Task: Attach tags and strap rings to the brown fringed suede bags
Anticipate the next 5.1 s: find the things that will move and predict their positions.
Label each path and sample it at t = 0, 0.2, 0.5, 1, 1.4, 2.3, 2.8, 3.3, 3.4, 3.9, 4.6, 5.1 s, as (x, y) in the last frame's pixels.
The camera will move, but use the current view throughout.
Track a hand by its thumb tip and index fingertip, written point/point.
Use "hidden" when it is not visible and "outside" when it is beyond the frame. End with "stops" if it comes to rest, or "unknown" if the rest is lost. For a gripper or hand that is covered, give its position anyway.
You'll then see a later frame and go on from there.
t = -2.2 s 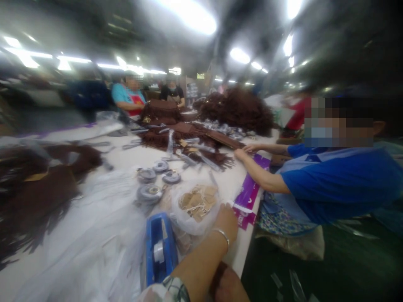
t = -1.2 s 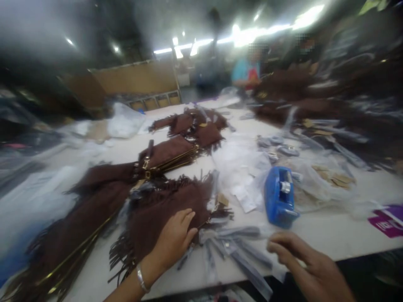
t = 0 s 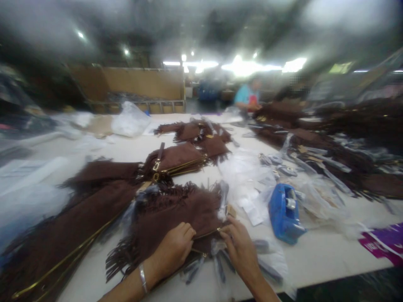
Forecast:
brown fringed suede bag: (170, 228) (171, 227) (171, 226) (170, 226) (170, 229) (172, 223) (172, 221) (172, 220) (171, 220) (171, 220) (171, 221) (170, 216)
left hand: (190, 240)/(196, 240) (196, 244)/(201, 233) (203, 227)/(210, 219) (203, 226)/(209, 217) (204, 243)/(205, 225) (192, 220)/(198, 221) (196, 224)/(202, 218) (202, 228)/(204, 224) (200, 224)/(202, 223) (198, 222)/(201, 219) (198, 224)/(200, 224) (197, 227)/(199, 229)
right hand: (226, 233)/(223, 235) (225, 236)/(223, 238) (224, 234)/(221, 236) (193, 256)/(187, 258) (219, 252)/(215, 254) (213, 227)/(211, 231) (212, 225)/(211, 229) (214, 225)/(211, 229) (215, 226)/(210, 228) (209, 224)/(205, 226) (211, 223)/(208, 225) (226, 233)/(220, 234)

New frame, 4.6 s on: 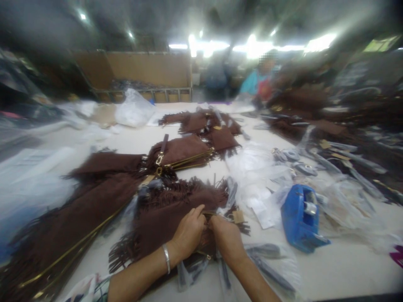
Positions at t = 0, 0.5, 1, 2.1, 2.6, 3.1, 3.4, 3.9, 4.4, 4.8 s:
brown fringed suede bag: (173, 222) (171, 221) (183, 214) (252, 179) (239, 192) (222, 208) (191, 219) (180, 223) stops
coiled plastic-wrapped strap with gold clasp: hidden hidden hidden (326, 162) (304, 169) (240, 189) (194, 223) (179, 227) stops
left hand: (202, 225)/(204, 226) (200, 232)/(203, 235) (210, 227)/(209, 231) (311, 194)/(304, 197) (301, 175)/(298, 175) (228, 204)/(234, 203) (195, 241)/(196, 233) (200, 230)/(199, 232) (197, 234)/(203, 234) (198, 234)/(206, 233)
right hand: (216, 225)/(213, 227) (234, 240)/(226, 239) (213, 234)/(210, 238) unknown

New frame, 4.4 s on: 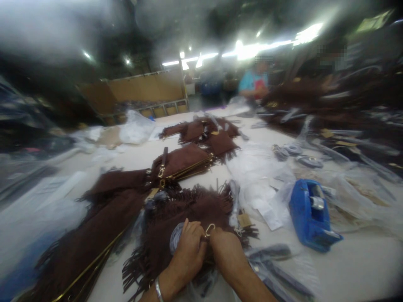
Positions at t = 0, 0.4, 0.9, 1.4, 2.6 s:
left hand: (202, 242)/(207, 241) (203, 242)/(210, 240) (201, 244)/(208, 241) (201, 245)/(208, 244) (214, 236)/(215, 243)
right hand: (220, 238)/(213, 238) (217, 239)/(212, 242) (217, 241)/(215, 247) (216, 245)/(216, 250) (225, 246)/(222, 246)

